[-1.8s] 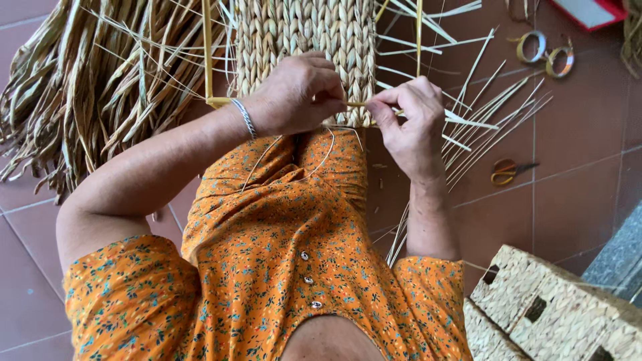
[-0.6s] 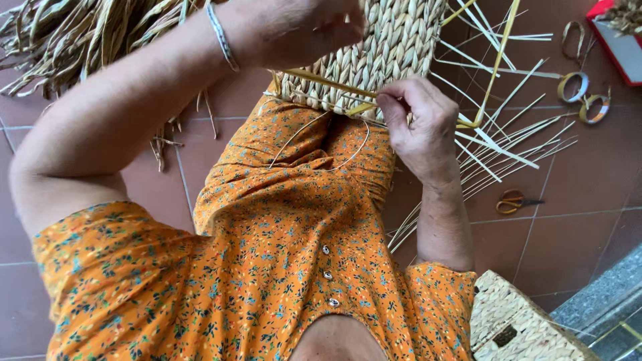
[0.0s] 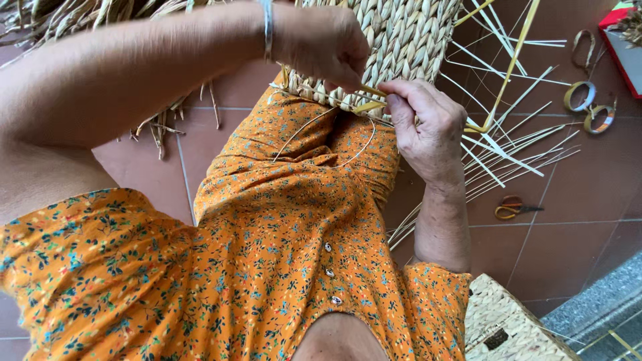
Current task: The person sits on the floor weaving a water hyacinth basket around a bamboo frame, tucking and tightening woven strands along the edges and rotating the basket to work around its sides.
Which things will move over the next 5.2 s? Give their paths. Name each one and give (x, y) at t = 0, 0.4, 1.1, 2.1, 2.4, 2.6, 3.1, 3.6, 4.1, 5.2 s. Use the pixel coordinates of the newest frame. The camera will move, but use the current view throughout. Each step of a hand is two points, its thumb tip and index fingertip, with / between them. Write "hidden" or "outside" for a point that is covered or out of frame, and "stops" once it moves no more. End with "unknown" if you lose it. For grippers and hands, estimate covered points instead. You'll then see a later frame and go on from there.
partly woven water hyacinth basket with yellow frame: (386, 42) (387, 40) (389, 10) (397, 18) (382, 19) (381, 26) (383, 39) (379, 52) (370, 55) (373, 55)
left hand: (355, 88)/(348, 87) (350, 90)/(343, 83) (354, 96)/(355, 77) (335, 69)/(332, 65) (287, 24)/(285, 10) (300, 68)/(300, 54) (311, 75)/(306, 70) (297, 76)/(298, 70) (289, 68)/(288, 63) (294, 73)/(289, 64)
right hand: (389, 91)/(385, 86) (385, 90)/(382, 79) (377, 90)/(381, 75) (380, 79)/(384, 70) (380, 72)/(383, 60) (380, 73)/(385, 57) (406, 56)/(408, 49) (381, 112)/(385, 100) (413, 104)/(418, 102) (385, 92)/(392, 99)

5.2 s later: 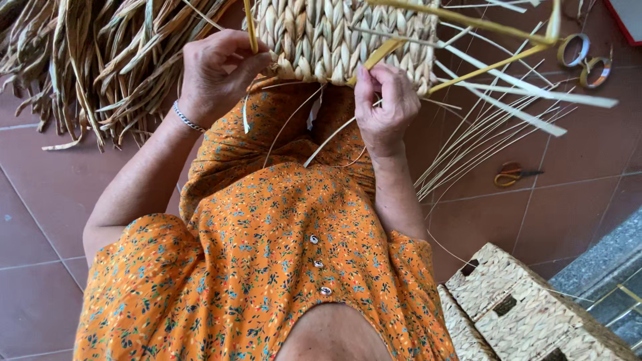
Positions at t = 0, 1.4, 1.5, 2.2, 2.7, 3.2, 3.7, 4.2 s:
partly woven water hyacinth basket with yellow frame: (346, 28) outside outside outside outside outside outside outside
left hand: (268, 58)/(262, 49) (367, 30)/(368, 13) (366, 28)/(377, 10) (360, 35)/(363, 17) (368, 22)/(386, 6) (369, 31)/(378, 28) (361, 67)/(359, 57) (347, 74)/(349, 60)
right hand: (363, 65)/(371, 72) (352, 64)/(352, 58) (351, 64)/(346, 57) (349, 65)/(355, 63) (344, 63)/(357, 57) (343, 57)/(353, 48) (338, 69)/(337, 66) (326, 71)/(332, 58)

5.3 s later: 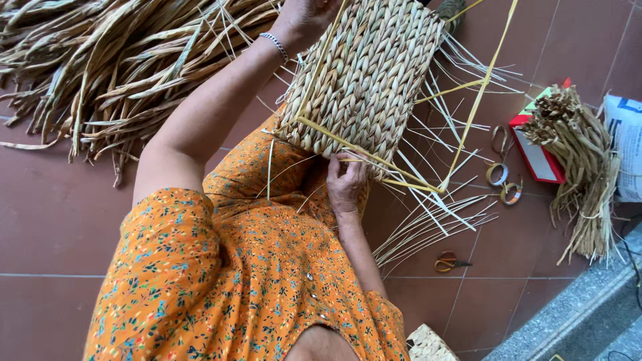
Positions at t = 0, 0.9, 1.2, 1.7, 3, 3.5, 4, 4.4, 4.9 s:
partly woven water hyacinth basket with yellow frame: (363, 78) (358, 84) (357, 84) (355, 87) hidden (404, 20) (416, 88) (382, 105) (368, 103)
right hand: (333, 152)/(340, 152) (322, 159)/(333, 158) (323, 155)/(334, 153) (333, 167)/(344, 160) outside (623, 164)/(593, 141) (540, 150)/(520, 143) (507, 145)/(490, 136) (485, 161)/(475, 146)

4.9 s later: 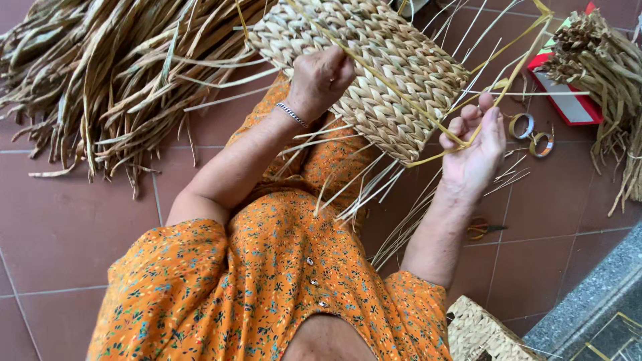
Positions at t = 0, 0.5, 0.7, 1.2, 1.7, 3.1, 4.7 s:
partly woven water hyacinth basket with yellow frame: (361, 72) (367, 84) (363, 87) (351, 83) (358, 74) (348, 71) outside
left hand: (350, 59)/(339, 65) (333, 66)/(341, 40) (330, 80)/(336, 67) (321, 94)/(321, 90) (306, 72)/(306, 65) (304, 84)/(301, 82) outside
right hand: (499, 113)/(487, 99) (476, 138)/(467, 106) (449, 156)/(444, 133) (395, 165)/(392, 163) (372, 148)/(382, 141) (445, 84)/(431, 87) (462, 4)/(439, 6)

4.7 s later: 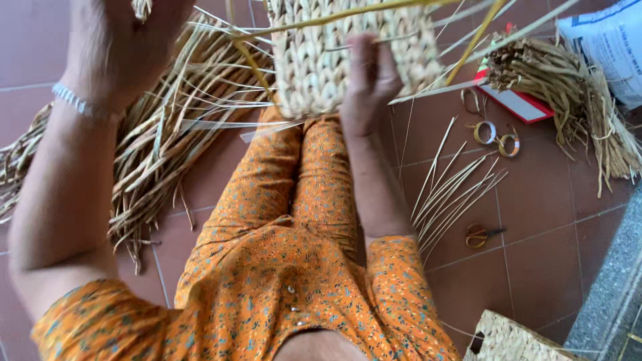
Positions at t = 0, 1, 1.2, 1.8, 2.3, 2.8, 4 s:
partly woven water hyacinth basket with yellow frame: (346, 35) (302, 75) (318, 69) (331, 120) (318, 144) (310, 156) (315, 138)
left hand: (207, 4)/(195, 13) (341, 95)/(323, 91) (343, 122)/(336, 114) (321, 193)/(331, 181) (319, 200)/(317, 196) (322, 200)/(318, 194) (322, 211)/(326, 208)
right hand: (365, 42)/(351, 47) (296, 112)/(298, 109) (285, 101)/(291, 96) (274, 166)/(282, 154) (307, 262)/(301, 249) (352, 212)/(356, 205) (353, 177)/(345, 166)

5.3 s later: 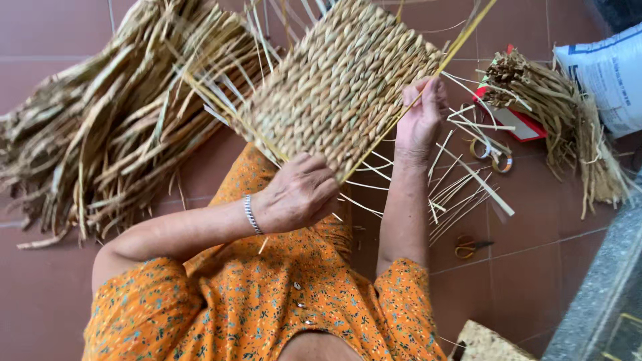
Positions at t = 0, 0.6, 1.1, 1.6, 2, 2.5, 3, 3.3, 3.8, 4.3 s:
partly woven water hyacinth basket with yellow frame: (339, 90) (339, 92) (319, 134) (311, 131) (305, 142) (304, 146) (306, 145) stops
left hand: (332, 201)/(328, 192) (215, 9)/(228, 1) (247, 107)/(248, 103) (315, 151)/(304, 142) (315, 132)/(315, 134) (295, 122)/(292, 129) (299, 143)/(306, 143) (299, 148)/(299, 145) (309, 158)/(307, 156) (302, 171)/(300, 164)
right hand: (437, 83)/(423, 88) (400, 57)/(377, 62) (318, 127)/(316, 119) (317, 169)/(328, 148) (338, 221)/(349, 207) (357, 236)/(359, 226) (395, 204)/(392, 197) (395, 201)/(396, 200) (398, 195)/(397, 188) (370, 206)/(378, 202)

